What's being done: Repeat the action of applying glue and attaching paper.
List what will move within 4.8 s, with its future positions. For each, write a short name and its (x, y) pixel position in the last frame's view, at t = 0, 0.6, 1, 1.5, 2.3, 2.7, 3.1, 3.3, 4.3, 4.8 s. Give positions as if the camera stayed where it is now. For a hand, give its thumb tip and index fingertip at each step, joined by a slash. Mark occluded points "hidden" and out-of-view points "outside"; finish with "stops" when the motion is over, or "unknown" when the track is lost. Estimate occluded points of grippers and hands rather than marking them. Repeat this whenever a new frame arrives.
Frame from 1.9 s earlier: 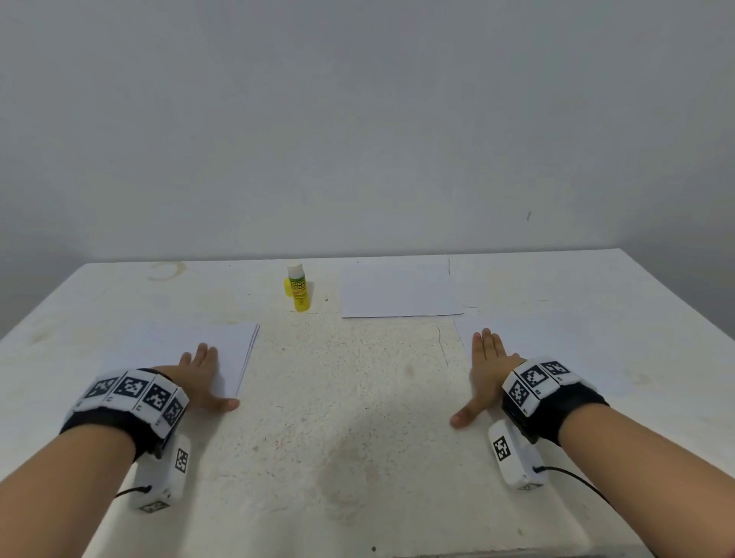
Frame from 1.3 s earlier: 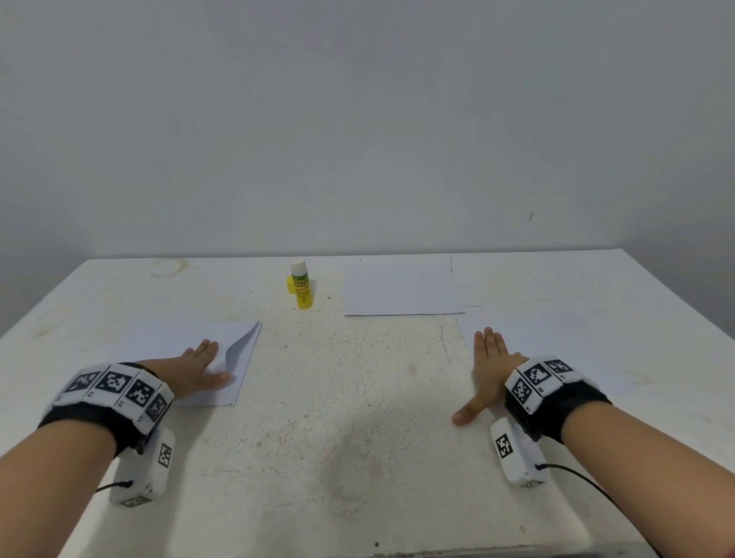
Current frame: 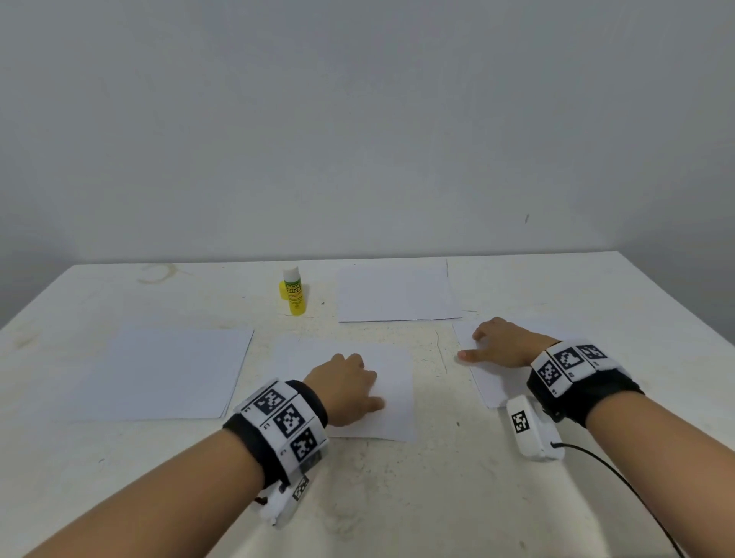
yellow glue stick: (294, 291) (294, 291) (292, 293) (389, 302) (417, 342) (434, 349) (421, 314) (403, 309) (414, 355) (439, 365)
white paper sheet: (341, 388) (340, 388) (340, 388) (340, 388) (350, 385) (349, 395) (347, 413) (365, 411) (370, 405) (370, 405)
left hand: (382, 397)/(363, 385) (335, 408)/(362, 357) (337, 411)/(360, 371) (343, 407)/(366, 357) (358, 382)/(370, 348) (329, 388)/(358, 356) (353, 419)/(376, 363) (353, 413)/(355, 359) (348, 400)/(356, 346) (347, 404)/(351, 359)
right hand: (455, 352)/(479, 339) (358, 296)/(364, 292) (291, 294)/(301, 286) (380, 308)/(373, 286) (409, 351)/(411, 336) (425, 358)/(431, 345) (415, 312)/(424, 301) (395, 307)/(406, 299) (409, 365)/(404, 349) (436, 375)/(428, 359)

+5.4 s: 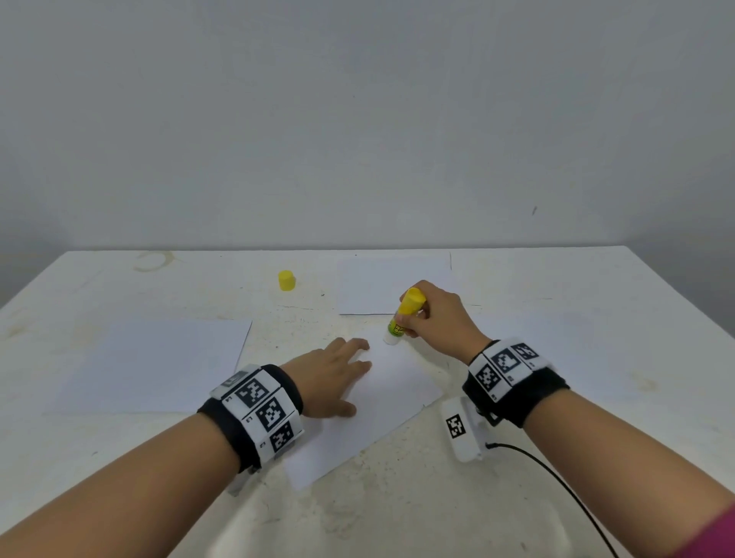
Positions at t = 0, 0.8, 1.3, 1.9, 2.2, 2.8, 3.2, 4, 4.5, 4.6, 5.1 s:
yellow glue stick: (404, 315) (433, 360) (445, 318) (367, 311) (380, 327) (450, 389) (458, 314) (294, 285) stops
white paper sheet: (350, 403) (345, 399) (362, 413) (376, 412) (378, 413) (377, 411) (372, 389) (369, 375) stops
left hand: (359, 407)/(374, 357) (349, 405)/(385, 356) (355, 401)/(365, 359) (361, 401)/(348, 354) (350, 388)/(355, 345) (343, 377)/(353, 350) (320, 389)/(337, 347) (332, 405)/(314, 341) (325, 404)/(316, 342) (325, 402)/(315, 342) (339, 412)/(314, 343)
right hand: (397, 316)/(402, 303) (426, 366)/(421, 350) (441, 317)/(446, 308) (359, 315)/(364, 300) (375, 335)/(374, 318) (446, 397)/(435, 382) (456, 322)/(468, 310) (294, 291)/(300, 272) (280, 297)/(305, 258) (302, 296)/(322, 261) (490, 397)/(522, 328)

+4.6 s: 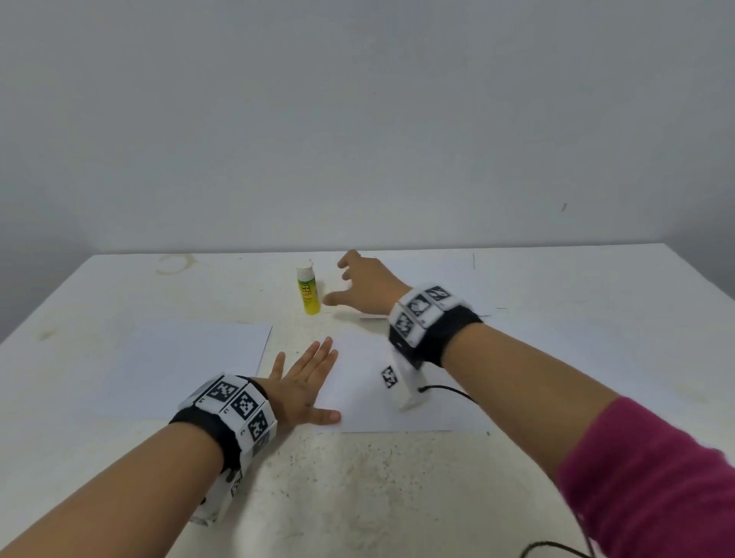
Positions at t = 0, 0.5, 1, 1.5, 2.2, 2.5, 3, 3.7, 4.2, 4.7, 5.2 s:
white paper sheet: (577, 356) (577, 356) (574, 357) (480, 314) (395, 369) (395, 370) (395, 369) (395, 369) (395, 376) stops
left hand: (349, 414)/(336, 347) (363, 423)/(335, 348) (352, 418)/(335, 348) (367, 422)/(335, 348) (361, 418)/(336, 349) (358, 419)/(331, 349) (361, 419)/(336, 350) (362, 420)/(337, 352) (355, 412)/(325, 342) (355, 426)/(309, 346) (338, 441)/(312, 348)
right hand: (323, 301)/(342, 264) (520, 408)/(553, 333) (543, 372)/(553, 348) (466, 335)/(478, 291) (354, 389)/(377, 365) (351, 393)/(380, 359) (345, 390)/(382, 354) (341, 388)/(383, 347) (334, 387)/(362, 373) (329, 402)/(361, 376) (328, 409)/(365, 369)

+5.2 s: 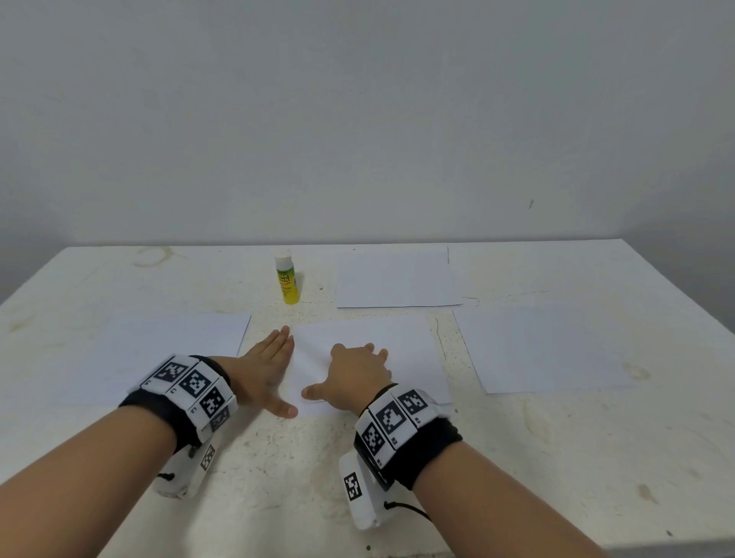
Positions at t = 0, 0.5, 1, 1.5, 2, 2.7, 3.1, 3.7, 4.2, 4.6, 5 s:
left hand: (312, 415)/(290, 335) (322, 421)/(288, 335) (310, 413)/(290, 333) (294, 407)/(283, 331) (315, 407)/(303, 299) (311, 405)/(298, 332) stops
right hand: (305, 391)/(342, 355) (304, 391)/(342, 354) (304, 391)/(342, 356) (327, 379)/(339, 361) (330, 391)/(341, 360) (332, 395)/(311, 332) (405, 372)/(406, 316) (339, 405)/(346, 323) (423, 403)/(428, 309) (418, 389)/(417, 315) (451, 409)/(418, 316)

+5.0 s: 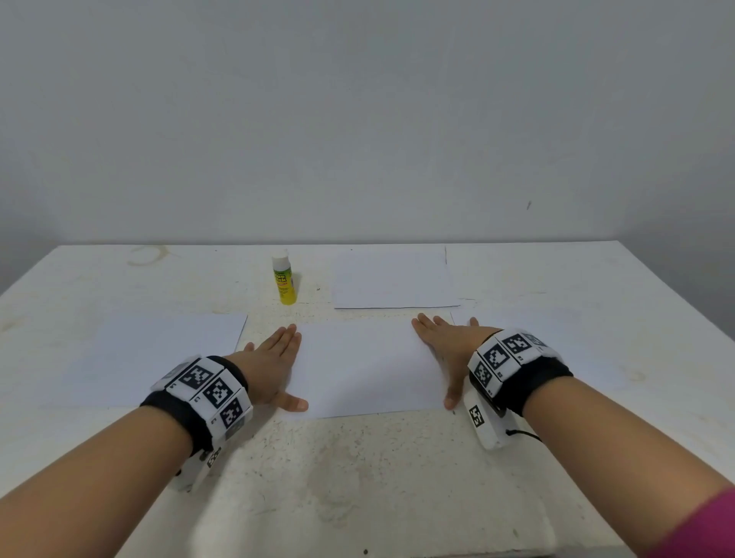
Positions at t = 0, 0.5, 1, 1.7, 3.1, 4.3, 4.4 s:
left hand: (309, 408)/(293, 335) (309, 409)/(294, 333) (307, 403)/(298, 329) (354, 380)/(342, 331) (308, 411)/(308, 332) (316, 414)/(310, 331) (314, 420)/(310, 329)
right hand: (448, 411)/(416, 317) (332, 406)/(332, 344) (407, 393)/(405, 335) (416, 392)/(374, 324) (459, 404)/(395, 396) (441, 398)/(408, 317) (438, 399)/(408, 318)

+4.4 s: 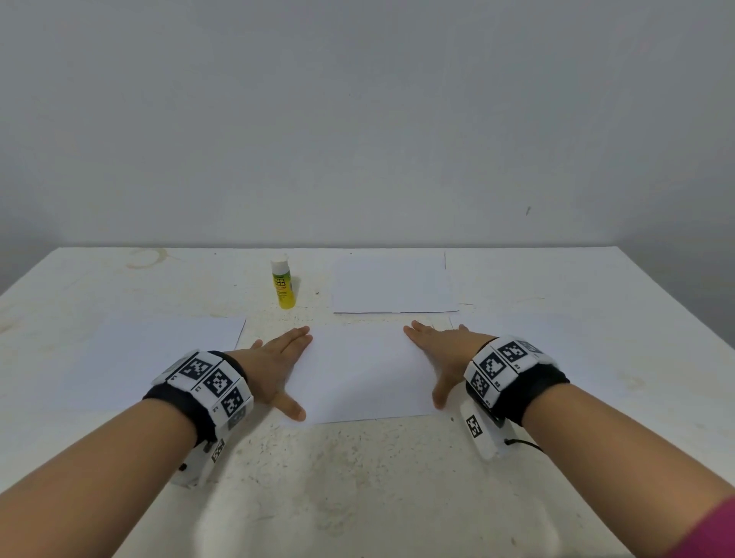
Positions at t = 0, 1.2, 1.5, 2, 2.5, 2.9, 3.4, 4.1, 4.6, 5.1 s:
white paper sheet: (365, 370) (364, 371) (364, 370) (391, 319) (398, 278) (396, 283) stops
left hand: (311, 426)/(309, 334) (298, 434)/(289, 330) (298, 428)/(289, 328) (303, 427)/(287, 330) (306, 425)/(291, 330) (305, 426)/(292, 329) (304, 425)/(294, 327) (304, 424)/(293, 327) (305, 429)/(294, 329) (303, 427)/(285, 330)
right hand: (437, 405)/(407, 323) (414, 371)/(415, 316) (407, 368)/(398, 347) (440, 326)/(427, 303) (442, 281)/(431, 264) (444, 282)/(427, 273) (432, 289)/(425, 277) (433, 292)/(424, 283) (446, 329)/(473, 317) (445, 413)/(481, 332)

